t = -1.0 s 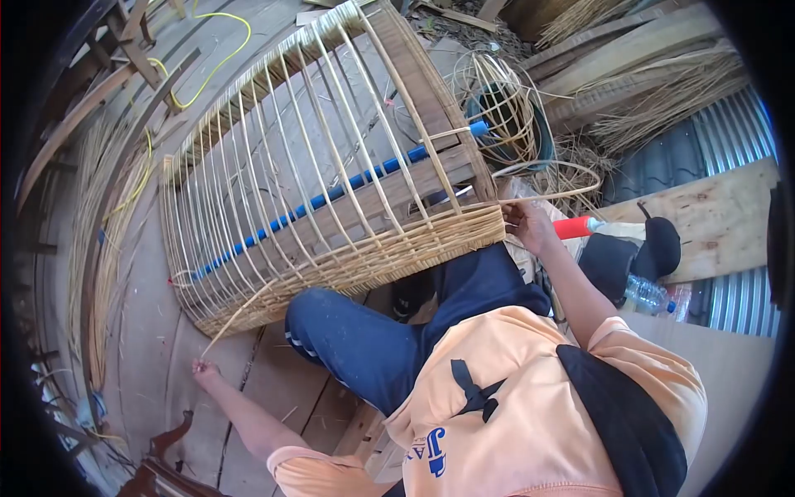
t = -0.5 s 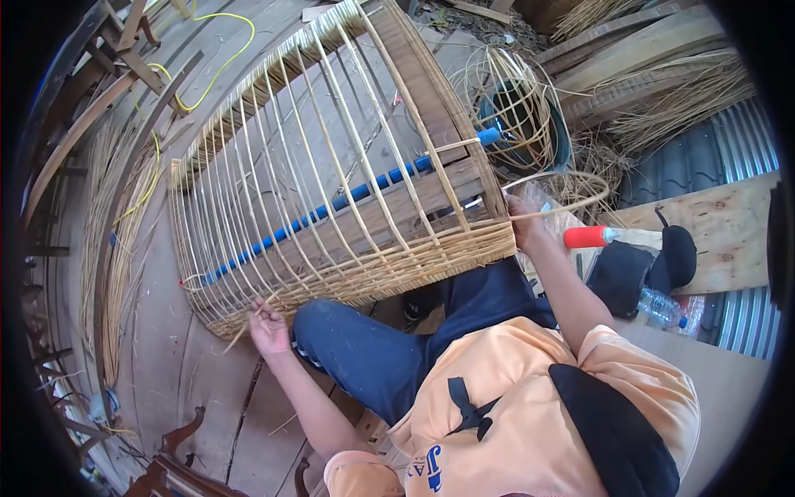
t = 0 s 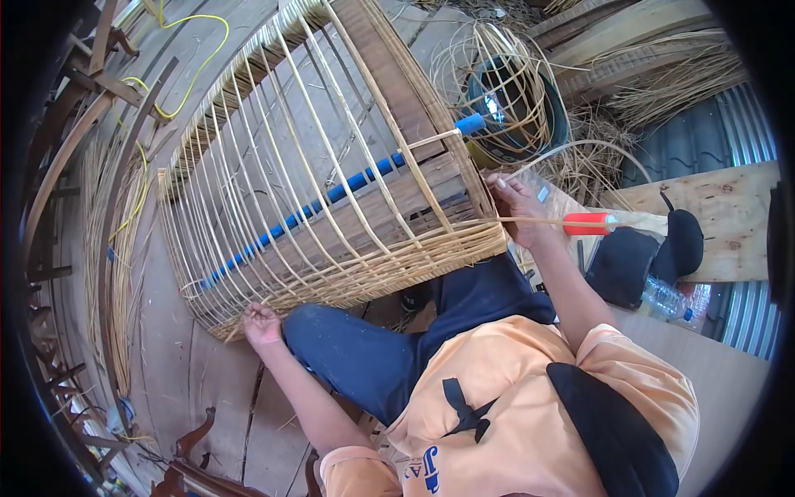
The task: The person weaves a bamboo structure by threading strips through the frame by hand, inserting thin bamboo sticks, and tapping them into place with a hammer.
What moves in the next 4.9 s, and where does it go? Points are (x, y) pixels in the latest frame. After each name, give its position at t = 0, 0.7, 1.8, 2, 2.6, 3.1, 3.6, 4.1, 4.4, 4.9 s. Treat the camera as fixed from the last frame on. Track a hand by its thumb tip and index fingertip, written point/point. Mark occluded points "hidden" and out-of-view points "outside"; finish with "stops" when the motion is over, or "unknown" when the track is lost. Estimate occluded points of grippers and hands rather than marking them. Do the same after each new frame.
long thin bamboo weaving strip: (528, 220) (510, 216) (518, 271) (523, 274) (393, 246) (381, 237) (394, 230) (375, 244) (346, 258) (335, 268)
left hand: (242, 310)/(246, 308) (232, 331)/(236, 327) (519, 321)/(507, 336) (522, 320)/(510, 340) (266, 328)/(256, 315) (254, 299)/(253, 305) (217, 330)/(223, 342) (205, 333)/(207, 342) (232, 304)/(224, 302) (245, 306)/(247, 311)
right hand: (498, 181)/(489, 180) (498, 196)/(488, 188) (502, 244)/(516, 188) (498, 242)/(513, 188) (486, 243)/(494, 194) (485, 244)/(495, 197) (484, 245)/(493, 199) (482, 247)/(489, 200) (487, 249)/(492, 196) (485, 242)/(486, 197)

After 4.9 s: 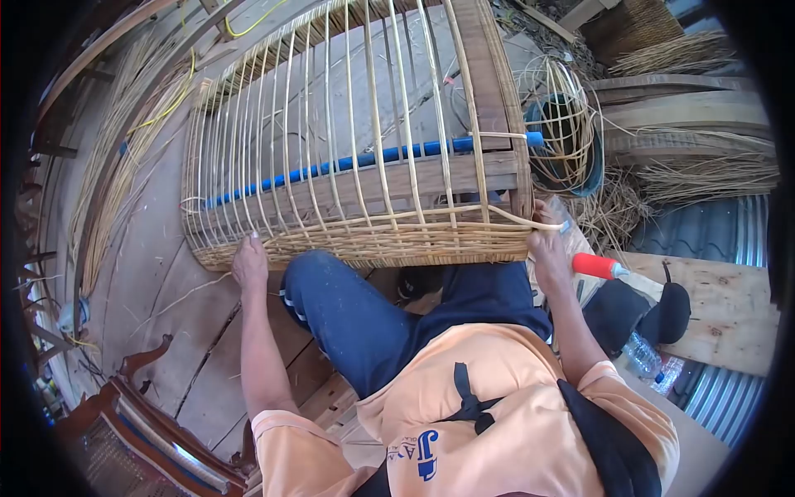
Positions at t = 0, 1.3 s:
right hand: (533, 233)/(532, 202) (544, 224)/(548, 229)

